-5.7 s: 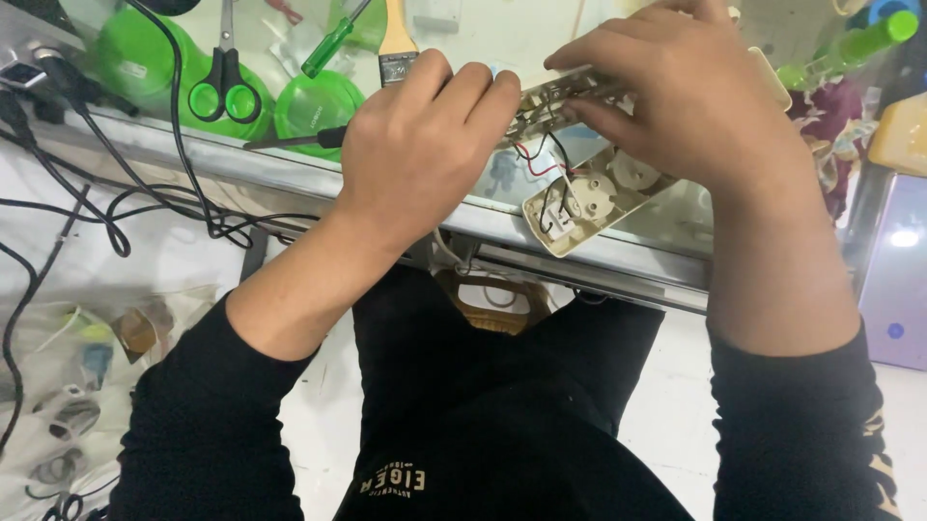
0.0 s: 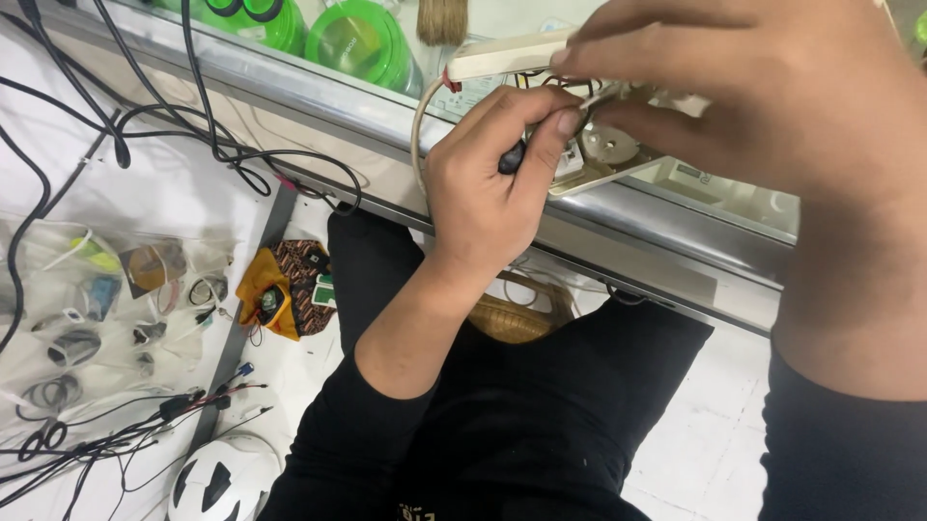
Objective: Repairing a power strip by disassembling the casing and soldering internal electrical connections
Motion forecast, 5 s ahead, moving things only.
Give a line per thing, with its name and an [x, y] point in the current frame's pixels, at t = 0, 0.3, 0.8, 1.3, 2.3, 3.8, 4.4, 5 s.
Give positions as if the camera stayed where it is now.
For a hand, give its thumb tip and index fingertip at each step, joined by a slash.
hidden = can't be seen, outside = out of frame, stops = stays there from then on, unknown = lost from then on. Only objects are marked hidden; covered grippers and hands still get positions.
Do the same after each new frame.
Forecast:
left hand: [564, 113]/[571, 112] [566, 112]/[575, 107] [568, 117]/[576, 116] [565, 114]/[573, 113] [558, 111]/[568, 116] [556, 128]/[567, 134] [558, 131]/[568, 131] [566, 140]/[574, 138]
right hand: [575, 101]/[578, 68] [594, 85]/[607, 89] [651, 31]/[664, 44] [603, 86]/[611, 81] [592, 74]/[622, 84] [609, 101]/[598, 109] [581, 112]/[628, 107] [639, 84]/[612, 59]

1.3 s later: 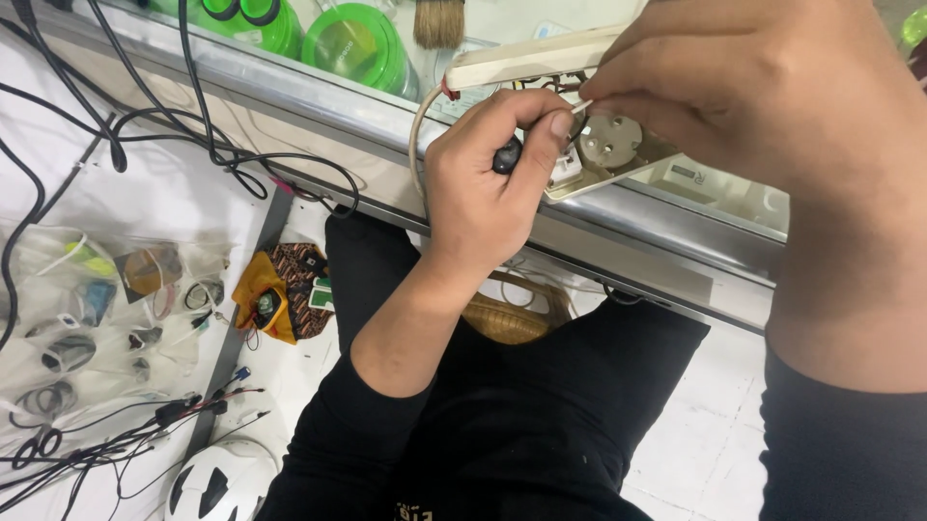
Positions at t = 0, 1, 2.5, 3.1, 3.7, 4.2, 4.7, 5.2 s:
black-handled screwdriver: [507, 156] [502, 150] [500, 159] [503, 163] [504, 167] [507, 167] stops
left hand: [557, 116]/[565, 116] [550, 114]/[560, 118] [549, 130]/[559, 136] [551, 133]/[561, 133] [559, 142]/[566, 140] [557, 144]/[564, 138] [563, 147]/[569, 148] [555, 148]/[560, 146]
right hand: [594, 89]/[602, 84] [583, 77]/[612, 87] [599, 103]/[589, 111] [572, 115]/[618, 109] [628, 87]/[601, 62] [591, 127]/[593, 125] [606, 135]/[646, 176] [597, 142]/[583, 128]

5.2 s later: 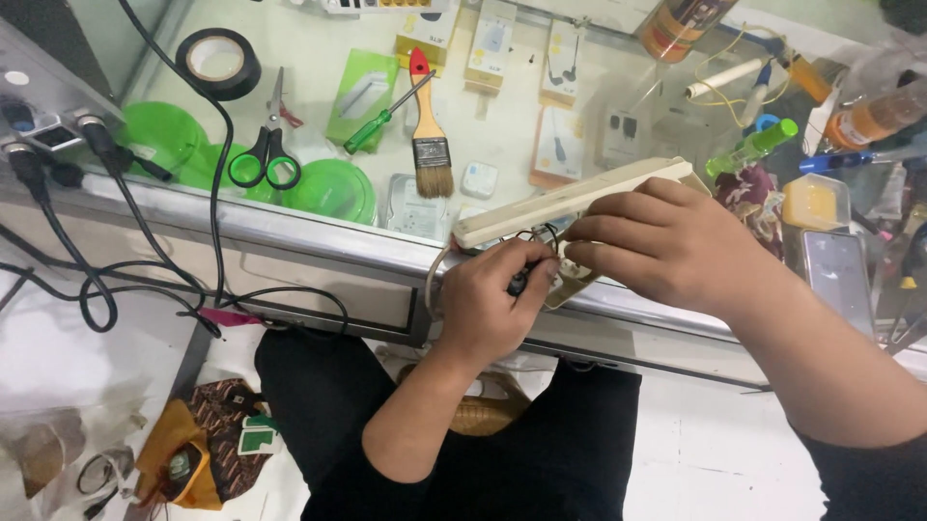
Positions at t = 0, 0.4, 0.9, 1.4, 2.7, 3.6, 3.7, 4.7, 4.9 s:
power strip base with brass contacts: [569, 201] [569, 201] [569, 201] [569, 201] [645, 227] [660, 224] stops
left hand: [549, 262]/[549, 259] [550, 262]/[550, 260] [550, 263]/[548, 261] [553, 264]/[553, 262] [539, 252]/[536, 259] [530, 252]/[526, 258] stops
right hand: [584, 257]/[571, 248] [594, 263]/[588, 257] [571, 261]/[574, 259] [607, 226]/[614, 227] [594, 229]/[574, 187] [588, 234]/[572, 184] [588, 234]/[571, 184] [586, 235]/[567, 187] [584, 234]/[566, 189]

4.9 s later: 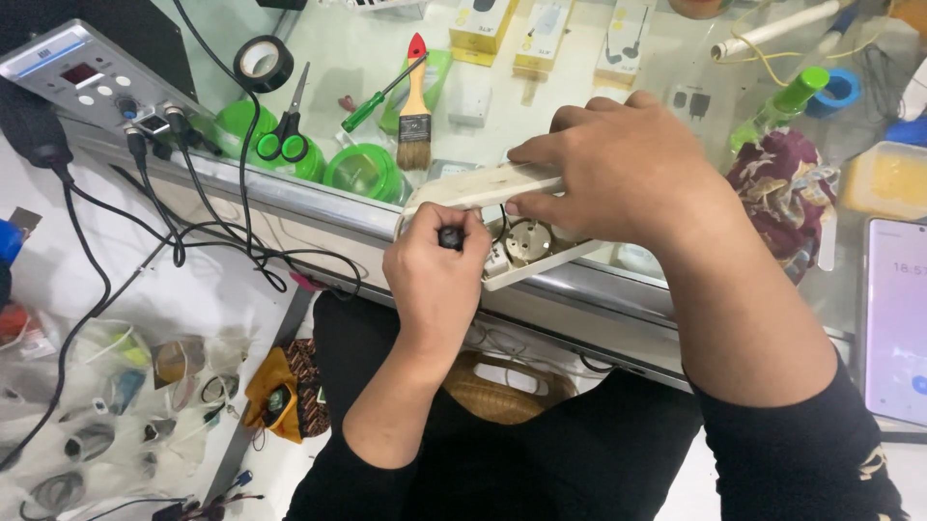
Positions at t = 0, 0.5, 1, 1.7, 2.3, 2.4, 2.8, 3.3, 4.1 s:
black-handled screwdriver: [450, 237] [447, 233] [442, 230] [438, 233] [381, 454] [386, 483] [394, 378] [424, 264] [439, 262]
power strip base with brass contacts: [519, 179] [489, 188] [459, 193] [454, 192] [458, 193] [453, 191] [451, 179] [443, 158] [433, 158]
left hand: [473, 217]/[465, 226] [468, 213]/[462, 223] [461, 210]/[458, 223] [458, 207]/[456, 214] [355, 416]/[362, 413] [358, 469]/[360, 474] [377, 415]/[395, 365] [406, 295]/[415, 252] [417, 294]/[432, 251]
right hand: [510, 202]/[514, 160] [509, 211]/[532, 172] [505, 203]/[499, 187] [502, 197]/[502, 188] [508, 188]/[525, 197] [498, 188]/[523, 195] [492, 174]/[503, 174] [481, 169]/[470, 148] [476, 163]/[454, 143]

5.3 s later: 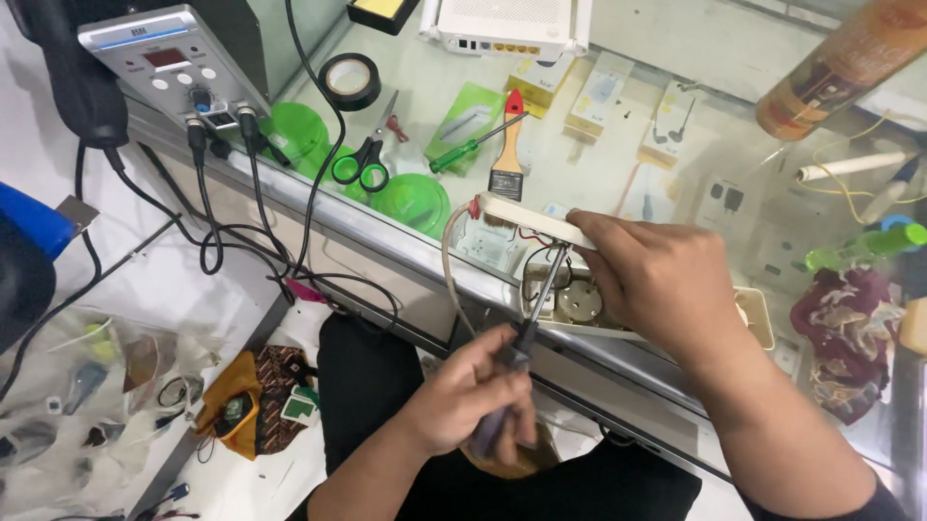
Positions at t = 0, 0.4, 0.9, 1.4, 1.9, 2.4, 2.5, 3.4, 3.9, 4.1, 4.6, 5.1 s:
black-handled screwdriver: [524, 337] [522, 336] [516, 332] [525, 330] [524, 331] [522, 322] [518, 331] [517, 321] [530, 318] [528, 313] [496, 344] [493, 225]
power strip base with brass contacts: [558, 229] [558, 228] [562, 226] [565, 223] [562, 222] [563, 220] [559, 220] [566, 212] [570, 216] [572, 207] [573, 239] [559, 231]
left hand: [524, 375]/[524, 365] [507, 354]/[524, 377] [484, 358]/[525, 358] [510, 349]/[533, 369] [509, 361]/[540, 366] [504, 351]/[514, 356] [499, 348]/[537, 364] [504, 339]/[529, 350] [521, 338]/[528, 362] [528, 339]/[517, 336] [498, 370]/[480, 355] [507, 258]/[501, 240]
right hand: [595, 244]/[578, 219] [596, 242]/[581, 218] [598, 240]/[585, 217] [603, 244]/[586, 218] [600, 242]/[585, 218] [601, 242]/[586, 216] [597, 245]/[581, 220] [602, 235]/[588, 212] [605, 240]/[593, 217] [607, 235]/[596, 213] [587, 237]/[600, 229] [575, 228]/[574, 219]

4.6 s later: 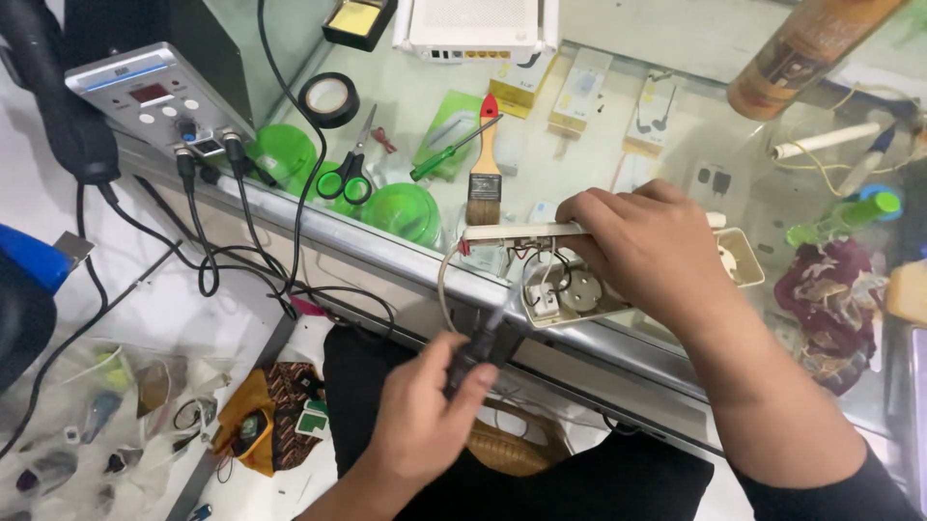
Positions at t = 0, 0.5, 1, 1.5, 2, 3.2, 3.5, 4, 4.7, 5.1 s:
black-handled screwdriver: [484, 339] [468, 223] [469, 235] [487, 250] [514, 269] [520, 269] [503, 232] [539, 200] [544, 180] [544, 180]
power strip base with brass contacts: [550, 230] [536, 223] [549, 209] [567, 211] [585, 233] [601, 253] stops
power strip cover with sockets: [601, 292] [601, 292] [601, 292] [640, 261] [665, 219] [655, 177] [671, 188] [656, 183] stops
left hand: [486, 363]/[469, 350] [485, 254]/[479, 236] [483, 251]/[469, 242] [494, 275]/[483, 258] [520, 297]/[522, 268] [534, 297]/[531, 285] [481, 263]/[487, 232] [524, 240]/[522, 203] [521, 240]/[525, 211] [560, 213]/[580, 200]
right hand: [564, 228]/[575, 218] [551, 220]/[549, 210] [583, 221]/[588, 176] [534, 322]/[626, 252] [618, 322]/[621, 283] [658, 281]/[687, 249] [661, 284]/[690, 258] [658, 282]/[700, 250] [659, 287]/[693, 257] [680, 283]/[681, 256]

